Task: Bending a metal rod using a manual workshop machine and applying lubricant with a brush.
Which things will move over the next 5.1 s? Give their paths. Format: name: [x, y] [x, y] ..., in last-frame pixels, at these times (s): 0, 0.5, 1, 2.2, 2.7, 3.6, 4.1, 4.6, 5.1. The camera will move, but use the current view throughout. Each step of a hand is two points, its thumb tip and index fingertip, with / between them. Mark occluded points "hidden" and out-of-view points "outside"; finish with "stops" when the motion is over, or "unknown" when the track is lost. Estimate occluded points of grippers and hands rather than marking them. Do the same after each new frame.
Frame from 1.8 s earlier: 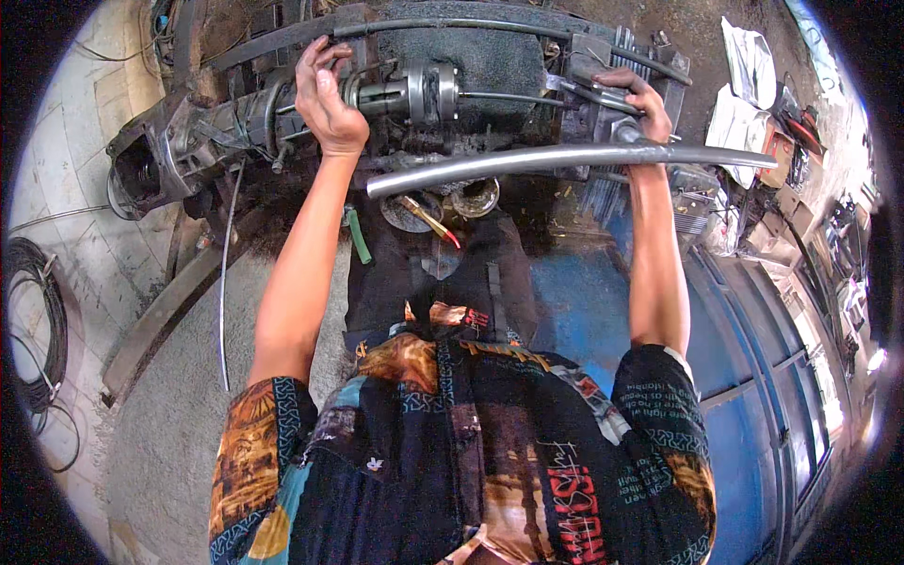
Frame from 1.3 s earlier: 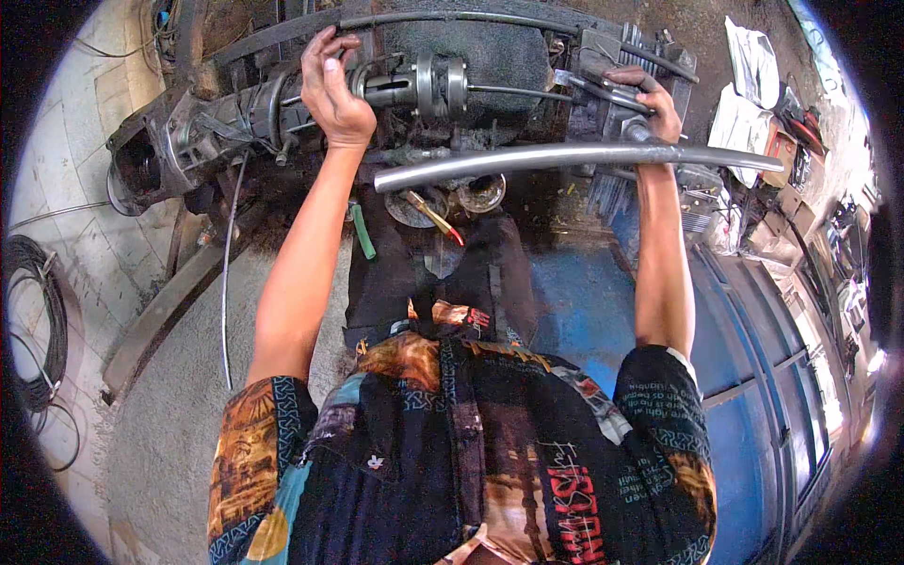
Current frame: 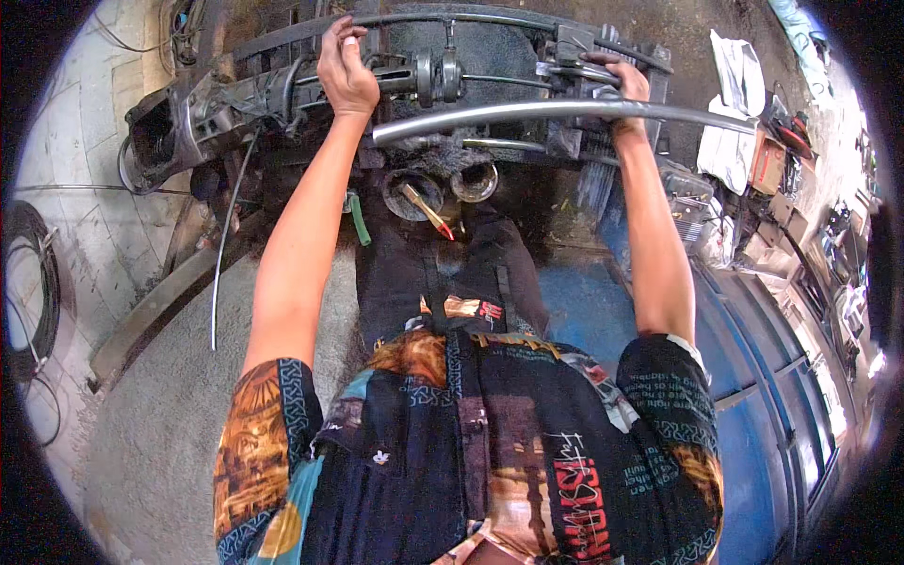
paintbrush with red-tipped handle: [427, 210] [427, 210] [427, 210] [431, 185] [453, 96] [461, 95] [456, 95] [463, 166] [474, 114]
long thick steel handle bar: [572, 109] [557, 89] [554, 71] stops
green switch lever: [357, 220] hidden hidden [345, 206] [347, 202] [348, 201] [347, 198] [344, 201] [345, 205]
left hand: [349, 36]/[349, 17] [361, 78]/[341, 73] [352, 74]/[342, 73] [370, 208]/[358, 190] stops
right hand: [606, 68]/[596, 61] [592, 133]/[594, 114] [512, 50]/[544, 30] [439, 193]/[453, 188] [453, 110]/[458, 101] [460, 112]/[467, 97] [455, 111]/[463, 102] [469, 168]/[474, 161] [475, 119]/[481, 118]

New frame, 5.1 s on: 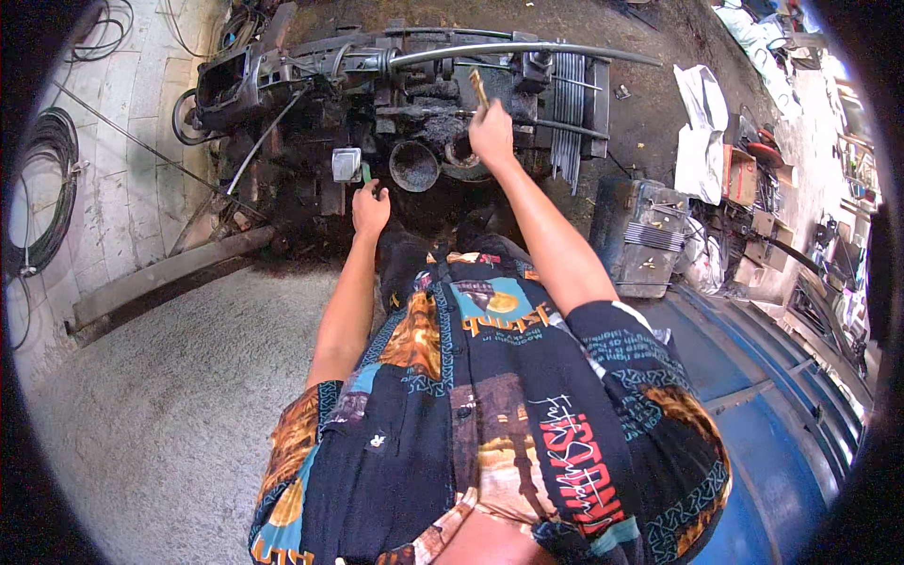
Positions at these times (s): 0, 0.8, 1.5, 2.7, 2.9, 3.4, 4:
paintbrush with red-tipped handle: [480, 92] [470, 98] [470, 123] [477, 100] [481, 76] [490, 72] [478, 129]
right hand: [480, 105]/[485, 109] [471, 116]/[480, 110] [471, 140]/[478, 140] [477, 115]/[483, 118] [478, 92]/[487, 94] [486, 87]/[493, 89] [480, 135]/[484, 135]

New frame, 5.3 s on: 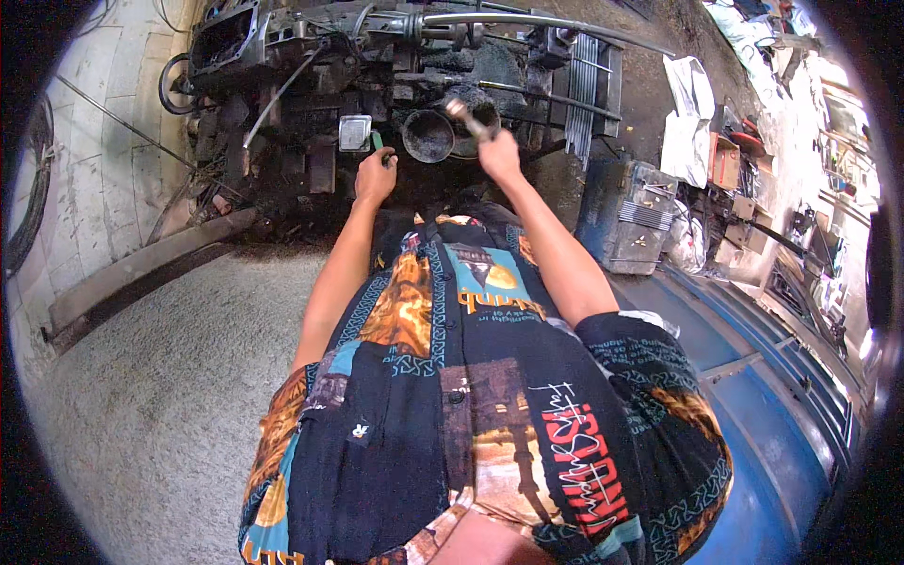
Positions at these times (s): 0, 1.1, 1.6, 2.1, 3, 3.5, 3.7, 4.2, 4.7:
paintbrush with red-tipped handle: [473, 124] [490, 111] [450, 150] stops
right hand: [485, 131]/[489, 139] [495, 122]/[501, 129] [457, 150]/[466, 152] [464, 158]/[466, 167] outside [525, 4]/[534, 11] [525, 5]/[537, 19] [527, 3]/[547, 18] [527, 2]/[547, 18]

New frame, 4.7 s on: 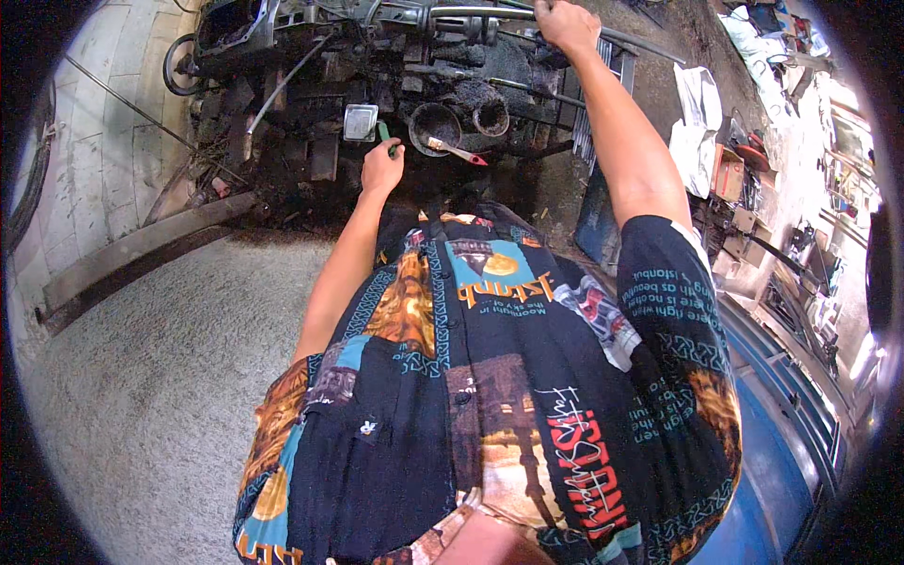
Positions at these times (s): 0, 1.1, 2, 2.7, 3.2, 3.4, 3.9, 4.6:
long thick steel handle bar: [562, 18] [563, 19] [560, 18] [564, 20] [559, 15] [560, 10] [559, 8] [542, 8]
right hand: [539, 1]/[558, 18] [540, 1]/[556, 16] outside/[554, 15] outside/[556, 13] outside/[549, 9] outside/[554, 3] outside/[564, 11] outside/[569, 4]

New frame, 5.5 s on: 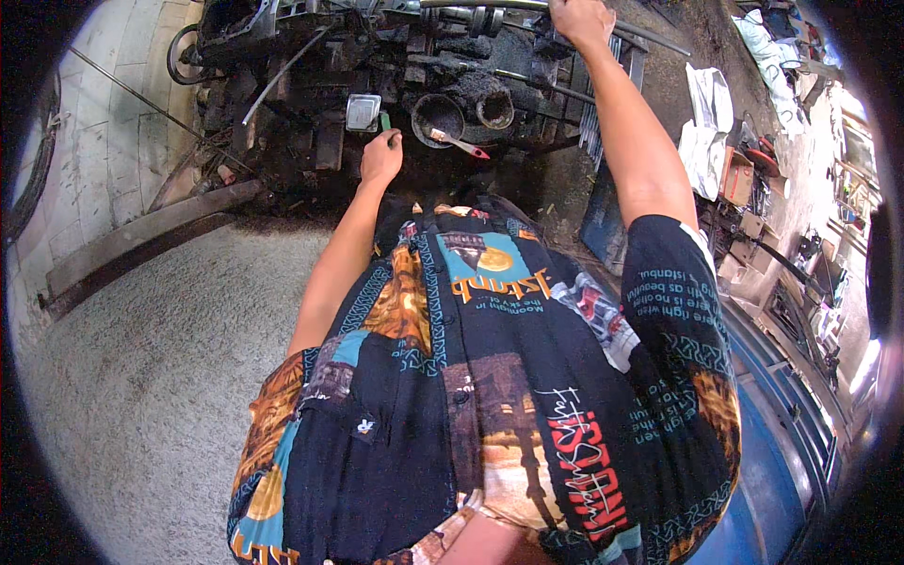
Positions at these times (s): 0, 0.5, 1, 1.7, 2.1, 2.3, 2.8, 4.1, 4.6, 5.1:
thin metal rod: [280, 73] [280, 73] [280, 73] [280, 73] [280, 73] [280, 73] [280, 73] [280, 73] [413, 57] [445, 31]
long thick steel handle bar: [568, 11] [567, 10] [567, 10] [566, 10] [567, 10] [566, 10] [565, 9] [643, 5] stops
green switch lever: [386, 124] [385, 124] [385, 124] [386, 124] [386, 124] [387, 124] [385, 123] [496, 103] stops
right hand: outside/[572, 9] outside/[571, 9] outside/[571, 9] outside/[570, 8] outside/[570, 8] outside/[570, 7] outside/[569, 7] [542, 0]/outside [415, 26]/[386, 43] [454, 33]/[441, 45]

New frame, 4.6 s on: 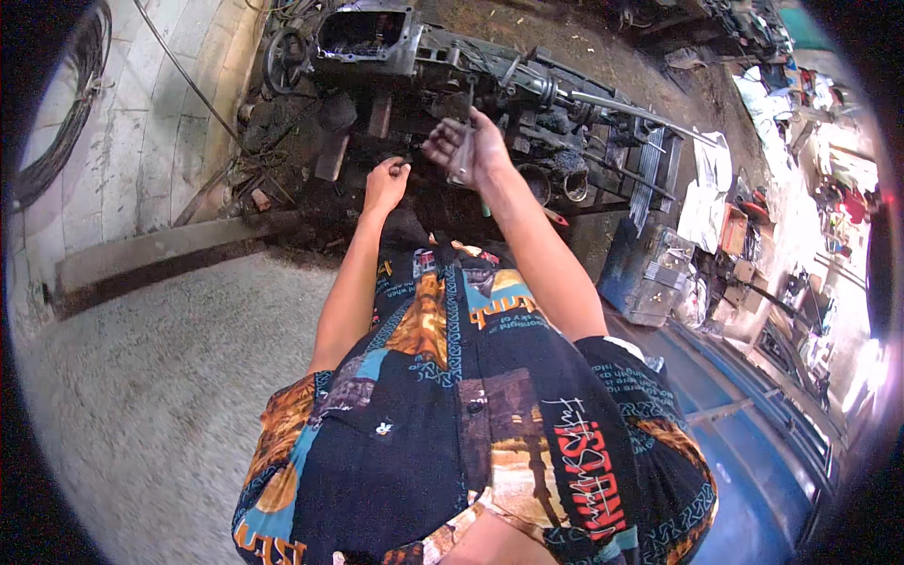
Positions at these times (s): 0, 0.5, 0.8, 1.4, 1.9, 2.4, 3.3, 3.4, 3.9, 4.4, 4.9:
thin metal rod: [473, 145] [503, 128] [477, 136] [456, 122] [456, 105] [456, 125] [519, 63] [515, 62] [506, 65] [512, 67] [503, 96]
dark metal handwheel: [287, 62] [287, 62] [287, 62] [287, 62] [346, 41] [344, 87] [333, 88] [329, 92] [319, 91] stops
left hand: [407, 165]/[399, 159] [413, 161]/[403, 157] [393, 165]/[382, 158] [399, 165]/[379, 148] [368, 94]/[335, 85] [362, 102]/[336, 115] [342, 109]/[315, 119] [340, 110]/[312, 120] [330, 111]/[309, 120] [334, 113]/[311, 123] [332, 119]/[308, 125]
right hand: [471, 108]/[444, 119] [503, 119]/[492, 131] [484, 125]/[473, 140] [461, 138]/[450, 151] [457, 112]/[448, 121] [458, 127]/[453, 133] [523, 82]/[525, 80] [521, 80]/[523, 77] [513, 81]/[514, 78] [515, 82]/[520, 83] [499, 112]/[511, 117]

